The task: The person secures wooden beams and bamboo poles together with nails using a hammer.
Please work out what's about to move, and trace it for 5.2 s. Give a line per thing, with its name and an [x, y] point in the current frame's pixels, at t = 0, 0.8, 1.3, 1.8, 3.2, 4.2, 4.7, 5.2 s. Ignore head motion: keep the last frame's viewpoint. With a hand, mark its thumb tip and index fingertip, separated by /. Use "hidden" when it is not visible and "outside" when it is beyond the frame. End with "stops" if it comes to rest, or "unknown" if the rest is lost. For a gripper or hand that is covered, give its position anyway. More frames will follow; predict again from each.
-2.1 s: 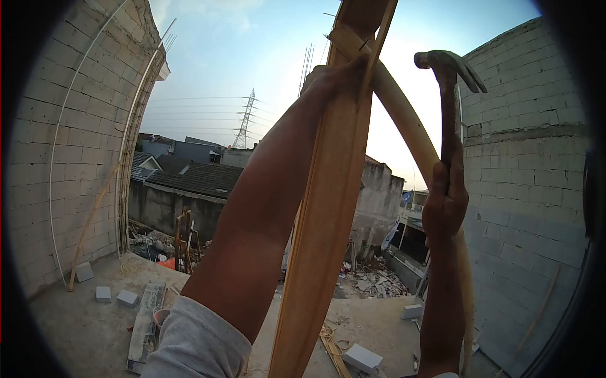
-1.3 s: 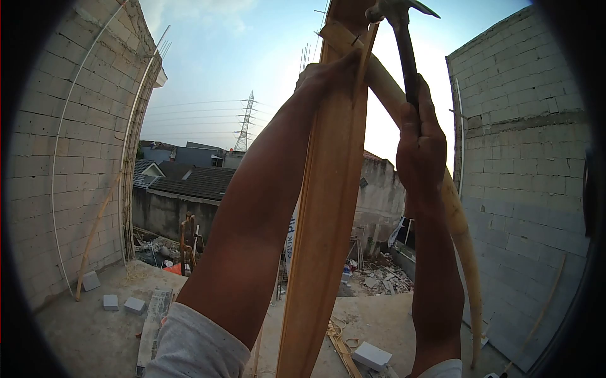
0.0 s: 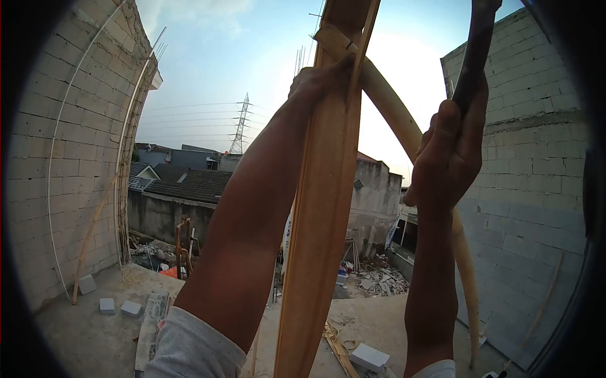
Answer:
claw hammer: [469, 83] [526, 142] [511, 110] [417, 81] [420, 239] [359, 300] [404, 235] [433, 69]
left hand: [356, 63]/[319, 80] [359, 62]/[324, 80] [358, 63]/[324, 81] [354, 66]/[321, 83] [349, 69]/[322, 89] [317, 222]/[313, 219] [315, 222]/[311, 218] [317, 221]/[313, 222]
right hand: [447, 106]/[476, 83] [517, 131]/[535, 104] [490, 110]/[512, 86] [403, 109]/[438, 76] [403, 271]/[423, 250] [364, 306]/[354, 298] [392, 266]/[405, 243] [401, 98]/[454, 74]

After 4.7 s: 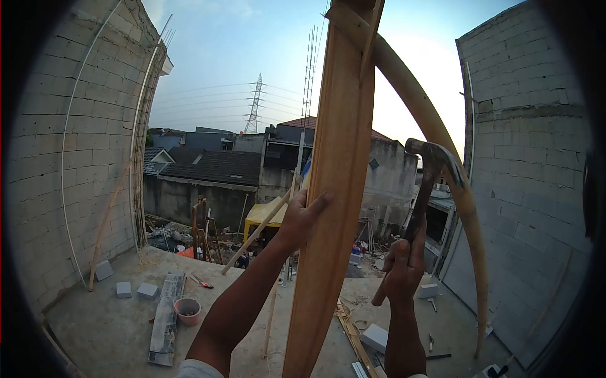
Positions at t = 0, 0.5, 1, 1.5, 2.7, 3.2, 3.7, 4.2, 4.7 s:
claw hammer: [419, 211] [444, 43] [524, 100] [394, 228] outside outside outside outside outside
left hand: [331, 195]/[327, 191] [333, 194]/[329, 196] [335, 194]/[330, 197] [334, 194]/[329, 194] [326, 293]/[322, 276] [243, 327]/[253, 330] [275, 361]/[284, 361] outside unknown
right hand: [406, 242]/[419, 219] [413, 70]/[464, 48] [480, 91]/[542, 92] [376, 260]/[399, 237] outside outside outside outside outside

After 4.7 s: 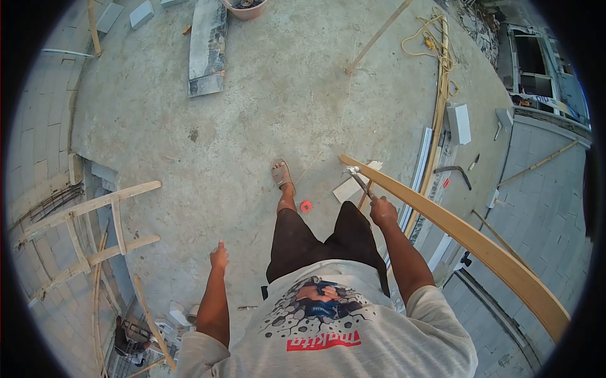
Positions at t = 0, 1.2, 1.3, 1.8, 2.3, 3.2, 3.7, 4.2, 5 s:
claw hammer: [366, 189] [356, 176] [359, 143] [350, 112] [286, 177] [182, 296] outside [172, 333] [405, 159]
left hand: [221, 240]/[224, 247] [235, 76]/[233, 85] [251, 53]/[248, 63] [261, 13]/[247, 18] outside [366, 76]/[359, 74] [370, 64]/[362, 61] [405, 29]/[395, 27] [427, 50]/[414, 45]
right hand: [373, 205]/[372, 196] [348, 166]/[354, 175] [357, 141]/[359, 150] [347, 108]/[343, 117] [260, 142]/[253, 147] [186, 299]/[186, 295] outside [181, 343]/[179, 332] [402, 157]/[400, 158]

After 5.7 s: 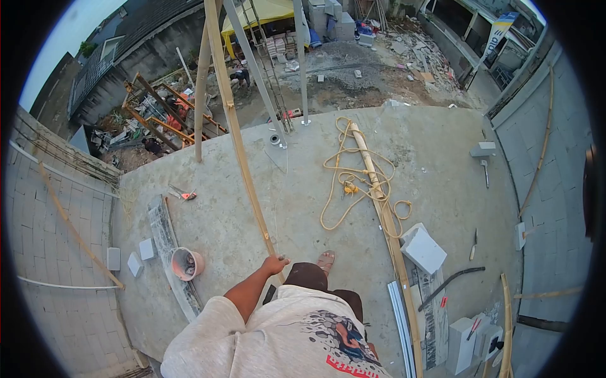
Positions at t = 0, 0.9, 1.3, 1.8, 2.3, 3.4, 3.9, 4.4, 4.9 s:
claw hammer: hidden [428, 237] [434, 223] [395, 264] hidden [420, 194] [417, 173] [420, 218] [424, 219]
left hand: [291, 262]/[283, 263] [337, 206]/[331, 214] [346, 192]/[337, 197] [343, 152]/[336, 156] [349, 140]/[341, 143] [290, 233]/[290, 239] [251, 281]/[258, 287] [307, 215]/[301, 219] [310, 156]/[305, 162]
right hand: [369, 324]/[370, 327] [425, 240]/[427, 246] [430, 226]/[430, 231] [389, 259]/[385, 265] [402, 240]/[400, 248] [420, 196]/[425, 197] [412, 180]/[415, 184] [416, 215]/[422, 221] [416, 218]/[417, 225]

